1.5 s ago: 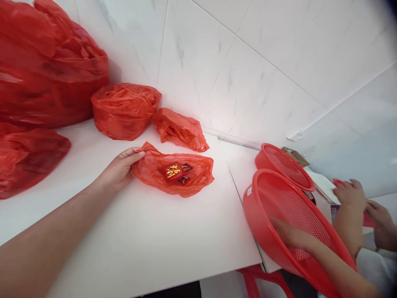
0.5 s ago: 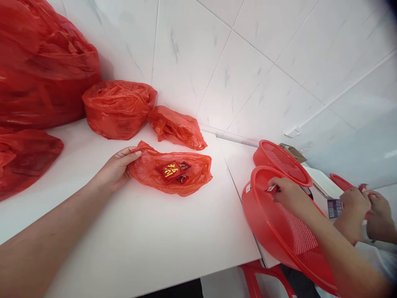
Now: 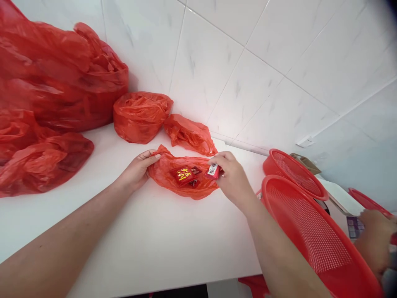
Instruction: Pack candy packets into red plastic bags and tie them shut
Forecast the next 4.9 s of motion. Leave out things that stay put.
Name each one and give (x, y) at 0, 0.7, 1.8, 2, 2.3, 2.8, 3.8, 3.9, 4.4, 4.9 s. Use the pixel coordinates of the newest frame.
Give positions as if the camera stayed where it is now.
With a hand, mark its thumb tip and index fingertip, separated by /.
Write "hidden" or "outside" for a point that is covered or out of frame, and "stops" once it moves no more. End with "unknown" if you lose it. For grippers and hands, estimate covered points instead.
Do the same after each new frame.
red plastic bag: (183, 175) (188, 177) (191, 155) (191, 156) (189, 159) (185, 170) (187, 179) (188, 181) (188, 180) (185, 180)
red and white candy packet: (214, 171) (195, 173) hidden hidden hidden hidden hidden hidden hidden hidden
left hand: (162, 156)/(163, 153) (162, 153)/(162, 153) (170, 145)/(156, 131) (178, 148)/(172, 139) (170, 143)/(173, 141) (173, 153)/(177, 150) (190, 160)/(193, 160) unknown
right hand: (216, 175)/(207, 168) (219, 181)/(218, 182) (220, 154)/(222, 150) (212, 154)/(212, 148) (217, 155)/(213, 149) (198, 168)/(192, 164) (191, 162)/(187, 169) (195, 158)/(191, 167) (212, 156)/(196, 169) (190, 168)/(190, 155)

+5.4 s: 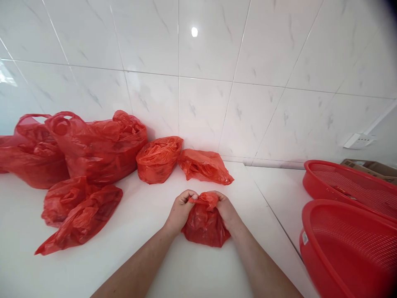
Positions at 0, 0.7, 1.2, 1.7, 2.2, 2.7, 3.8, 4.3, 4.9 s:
red plastic bag: (205, 221) (199, 211) (206, 219) (170, 182) (118, 196) stops
red plastic bag: hidden hidden hidden hidden hidden hidden (182, 225) (189, 216) (195, 208)
left hand: (197, 196)/(197, 201) (166, 185)/(171, 188) (187, 203)/(185, 183) (158, 190)/(159, 181) (169, 196)/(173, 184) (188, 199)/(189, 181) (180, 186)/(175, 187) (176, 187)/(175, 190) (172, 185)/(171, 187)
right hand: (206, 202)/(206, 196) (230, 194)/(232, 192) (214, 202)/(214, 201) (214, 198)/(213, 199) (209, 193)/(206, 187) (202, 184)/(202, 176) (198, 185)/(201, 177) (207, 188)/(203, 189) (218, 193)/(208, 191)

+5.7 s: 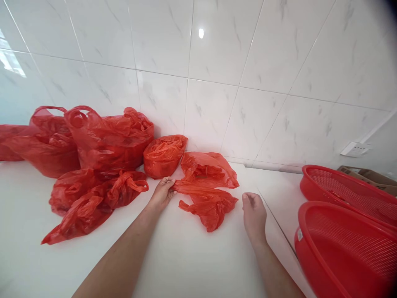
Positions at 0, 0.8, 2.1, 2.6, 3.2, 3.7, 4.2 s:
red plastic bag: (207, 204) (212, 199) hidden (208, 215) (208, 227) (210, 220) (209, 214)
left hand: (176, 180)/(172, 181) (189, 203)/(184, 199) (190, 206)/(181, 190) (182, 217)/(196, 197) (195, 240)/(215, 228) (207, 220)/(209, 217) (200, 225)/(204, 199)

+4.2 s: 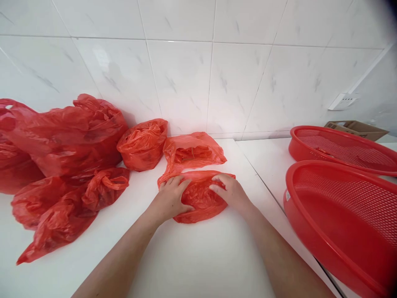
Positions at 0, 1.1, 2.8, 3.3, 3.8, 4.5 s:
red plastic bag: (197, 195) (198, 187) (202, 188) (204, 188) (203, 190) (200, 189)
red plastic colander basket: (342, 150) (342, 150) hidden hidden hidden (248, 151)
left hand: (191, 207)/(192, 182) (174, 183)/(173, 174) (171, 180)/(165, 172) (169, 181)/(165, 173) stops
right hand: (212, 188)/(212, 181) (223, 179)/(216, 175) unknown

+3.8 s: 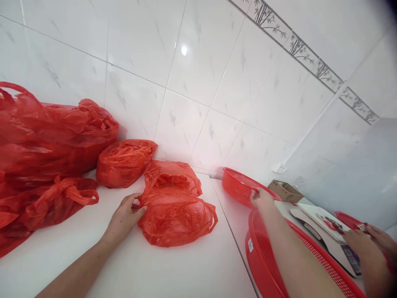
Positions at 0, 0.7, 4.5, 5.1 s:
red plastic bag: (176, 219) (174, 218) (167, 219) (171, 219)
handful of red and white candy packets: hidden (219, 192) (186, 220) (166, 223)

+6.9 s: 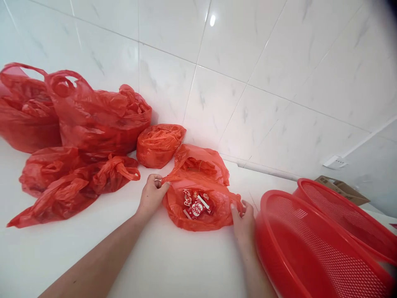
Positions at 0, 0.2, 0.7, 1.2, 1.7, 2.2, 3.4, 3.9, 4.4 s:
red plastic bag: (200, 203) (200, 206) (207, 186) (209, 190) (208, 190) (203, 193) (199, 209) (205, 212) (200, 211)
left hand: (169, 182)/(164, 178) (170, 179)/(165, 175) (174, 140)/(167, 134) (200, 140)/(196, 111) (178, 188)/(167, 160) (195, 179)/(195, 176) (198, 192)/(199, 191) (201, 203)/(203, 186) (191, 190)/(193, 191)
right hand: (233, 204)/(241, 201) (232, 204)/(230, 210) (259, 184)/(251, 188) (264, 181)/(259, 178) (252, 187)/(250, 177) (220, 182)/(213, 176) (200, 195)/(194, 184) unknown

